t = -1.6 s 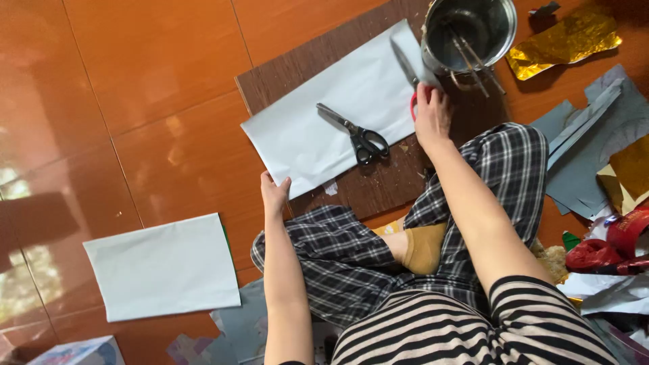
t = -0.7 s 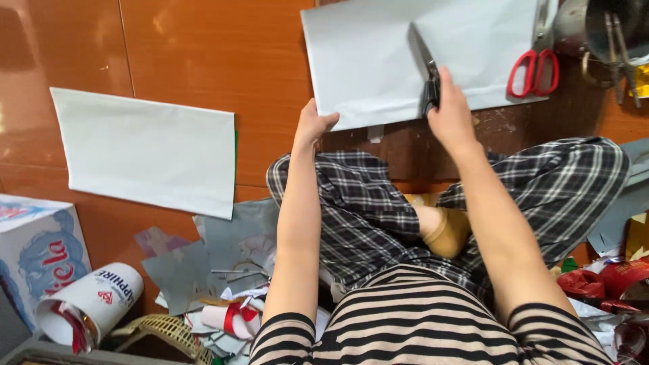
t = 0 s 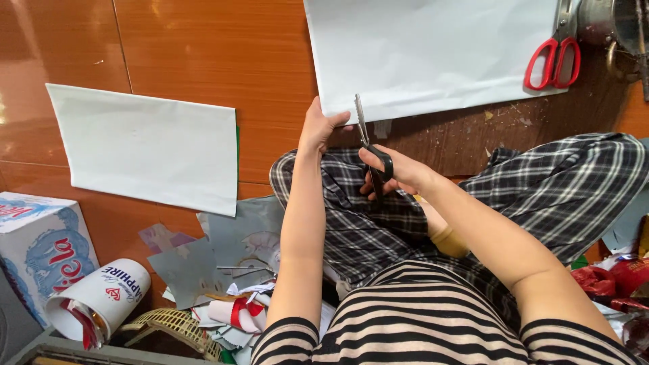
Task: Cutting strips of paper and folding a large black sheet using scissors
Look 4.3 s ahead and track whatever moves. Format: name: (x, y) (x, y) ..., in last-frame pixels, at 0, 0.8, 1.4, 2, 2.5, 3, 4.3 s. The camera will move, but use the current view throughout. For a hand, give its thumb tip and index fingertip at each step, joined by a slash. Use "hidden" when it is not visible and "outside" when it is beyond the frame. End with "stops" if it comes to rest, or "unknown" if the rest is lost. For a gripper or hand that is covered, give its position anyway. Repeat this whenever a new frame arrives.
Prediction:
black-handled pinking shears: (370, 154) (366, 134) (359, 121) (353, 94) (349, 72) (338, 60) (388, 143)
zigzag-edged paper strip: hidden hidden hidden hidden hidden (314, 64) (254, 83)
left hand: (349, 111)/(334, 101) (351, 105)/(321, 70) (350, 104)/(322, 69) (350, 103)/(326, 68) (346, 104)/(326, 67) (339, 98)/(314, 64) (374, 103)/(355, 96)
right hand: (361, 149)/(361, 153) (351, 141)/(358, 145) (342, 129)/(355, 139) (335, 97)/(344, 66) (319, 81)/(339, 44) (319, 75)/(333, 34) (368, 156)/(379, 122)

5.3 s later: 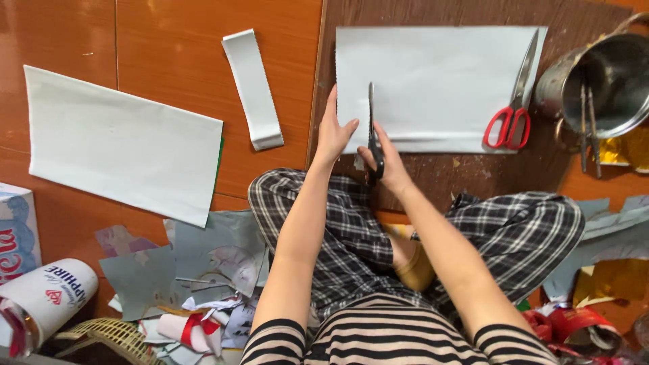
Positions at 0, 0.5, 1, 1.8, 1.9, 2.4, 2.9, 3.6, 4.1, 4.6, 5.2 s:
black-handled pinking shears: (373, 140) (367, 116) (365, 94) (403, 162) (410, 180) (395, 187) (391, 164) (391, 149) (382, 139) (379, 120) (379, 94)
folded pale blue paper sheet: (436, 89) (431, 88) (431, 87) (450, 84) (450, 84) (434, 84) (438, 85) (440, 80) (429, 88) (426, 96) (445, 98)
zigzag-edged paper strip: hidden hidden (345, 84) (255, 90) (256, 87) (243, 82) stops
left hand: (359, 121)/(335, 84) (356, 119)/(334, 81) (350, 119)/(330, 82) (271, 115)/(238, 89) (273, 115)/(238, 88) (360, 123)/(345, 116) (378, 125)/(361, 112) (377, 123)/(352, 87) (364, 116)/(348, 77) stops
right hand: (355, 148)/(373, 120) (346, 124)/(364, 93) (344, 102)/(364, 72) (392, 178)/(399, 143) (401, 192)/(407, 158) (393, 190)/(393, 169) (374, 177)/(384, 147) (374, 162)/(388, 131) (368, 152)/(382, 125) (360, 129)/(379, 98) (358, 104)/(382, 75)

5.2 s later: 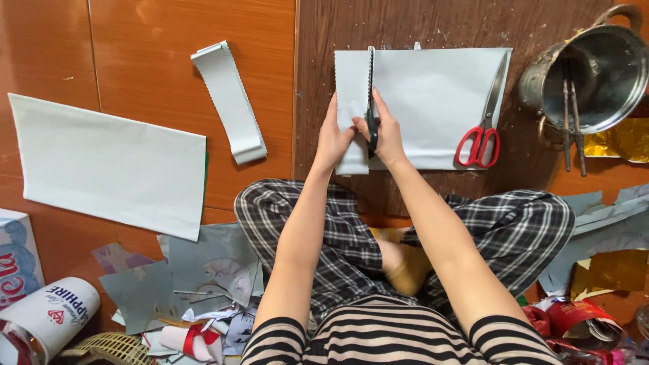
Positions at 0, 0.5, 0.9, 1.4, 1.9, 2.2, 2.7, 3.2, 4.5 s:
black-handled pinking shears: (370, 106) (429, 160) (426, 148) (414, 156) (396, 186) (392, 188) (391, 179) (390, 161) (386, 118)
zigzag-edged paper strip: (351, 109) (237, 103) (229, 110) stops
left hand: (358, 129)/(337, 92) (248, 115)/(211, 93) (362, 144)/(361, 137) (384, 155)/(369, 136) (384, 146)/(369, 124) (384, 148)/(365, 120) (381, 142)/(354, 102) (375, 140)/(354, 102) (373, 139)/(354, 101)
right hand: (350, 118)/(372, 86) (412, 176)/(432, 144) (407, 168)/(431, 139) (400, 181)/(417, 148) (387, 192)/(393, 162) (375, 197)/(391, 164) (376, 186)/(392, 156) (376, 169)/(389, 139) (366, 126)/(388, 96)

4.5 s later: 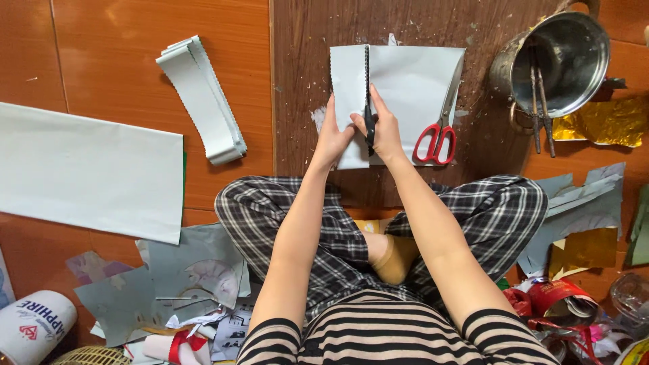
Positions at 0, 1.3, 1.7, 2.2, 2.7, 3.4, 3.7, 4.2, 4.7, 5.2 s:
black-handled pinking shears: (368, 106) (398, 140) (435, 127) (366, 198) (363, 195) (359, 177) (360, 168) (366, 143) (379, 146) (403, 156)
folded pale blue paper sheet: (411, 103) (408, 108) (394, 107) (355, 107) (364, 110) (369, 138) (369, 140) (392, 144) stops
zigzag-edged paper strip: (349, 103) (197, 122) (197, 122) (197, 122) (197, 122) (197, 122) (197, 122) (197, 122) (197, 122) hidden
zigzag-edged paper strip: hidden hidden hidden hidden hidden hidden hidden (345, 149) (255, 118) (202, 129)
left hand: (356, 127)/(336, 90) (383, 144)/(368, 136) (366, 145)/(342, 123) (343, 146)/(318, 123) (346, 150)/(322, 124) (344, 151)/(318, 123) (345, 152)/(319, 124) (349, 159)/(330, 125) (266, 123)/(228, 96) (253, 123)/(237, 99)
right hand: (349, 116)/(369, 85) (383, 163)/(408, 136) (410, 142)/(445, 123) (361, 218)/(360, 179) (347, 213)/(358, 176) (343, 188)/(355, 157) (347, 177)/(355, 150) (346, 154)/(360, 128) (362, 163)/(377, 127) (389, 173)/(409, 144)

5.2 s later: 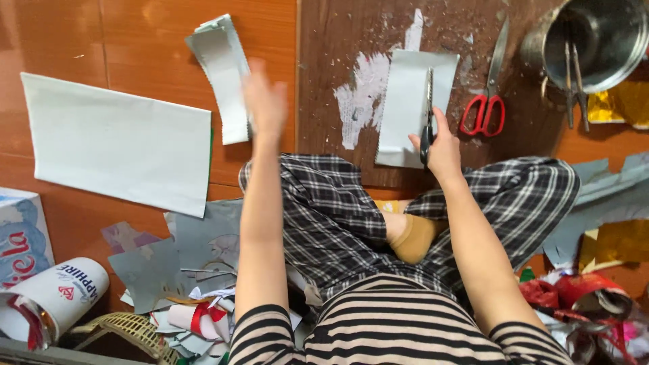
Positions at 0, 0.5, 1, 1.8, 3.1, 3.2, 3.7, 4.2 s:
black-handled pinking shears: (428, 122) (429, 118) (429, 127) (384, 151) (382, 155) (388, 142) (388, 144) (396, 134)
folded pale blue paper sheet: (416, 108) (414, 109) (369, 66) (367, 67) (376, 108) (380, 118) (381, 116) (404, 118)
left hand: (278, 89)/(263, 63) (404, 149)/(387, 129) (362, 110)/(337, 87) (362, 111)/(334, 90) (369, 121)/(344, 90) (371, 128)/(348, 97) (367, 123)/(348, 94) (373, 130)/(357, 98)
right hand: (412, 140)/(435, 110) (407, 137)/(429, 106) (409, 149)/(423, 115) (366, 173)/(378, 134) (366, 169)/(377, 139) (376, 152)/(385, 126) (369, 153)/(383, 124) (375, 138)/(391, 110)

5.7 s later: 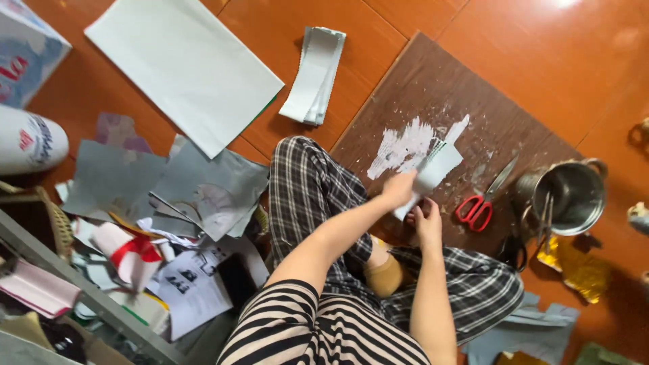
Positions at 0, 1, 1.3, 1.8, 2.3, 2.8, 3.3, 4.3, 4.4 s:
folded pale blue paper sheet: (431, 174) (326, 56) (327, 64) stops
folded white sheet with green edge: (185, 66) (185, 66) (185, 66) (189, 52) (179, 46) (160, 68) stops
grey-blue paper scrap: (215, 188) (215, 188) (215, 188) (215, 188) (215, 188) (215, 188) (214, 180) (184, 201) (184, 201)
left hand: (411, 188)/(417, 179) (331, 103)/(329, 73) (279, 99)/(274, 81) (229, 90)/(223, 69) (225, 58)/(204, 49) (310, 104)/(301, 86) (282, 199)/(263, 175) (297, 135)/(300, 121) (313, 137)/(312, 100)
right hand: (416, 205)/(426, 197) (432, 199)/(447, 191) (432, 202)/(446, 193) (436, 193)/(452, 186) (439, 190)/(456, 185) (433, 187)/(448, 182) (431, 194)/(446, 188) (428, 211)/(443, 204) (431, 211)/(445, 204)

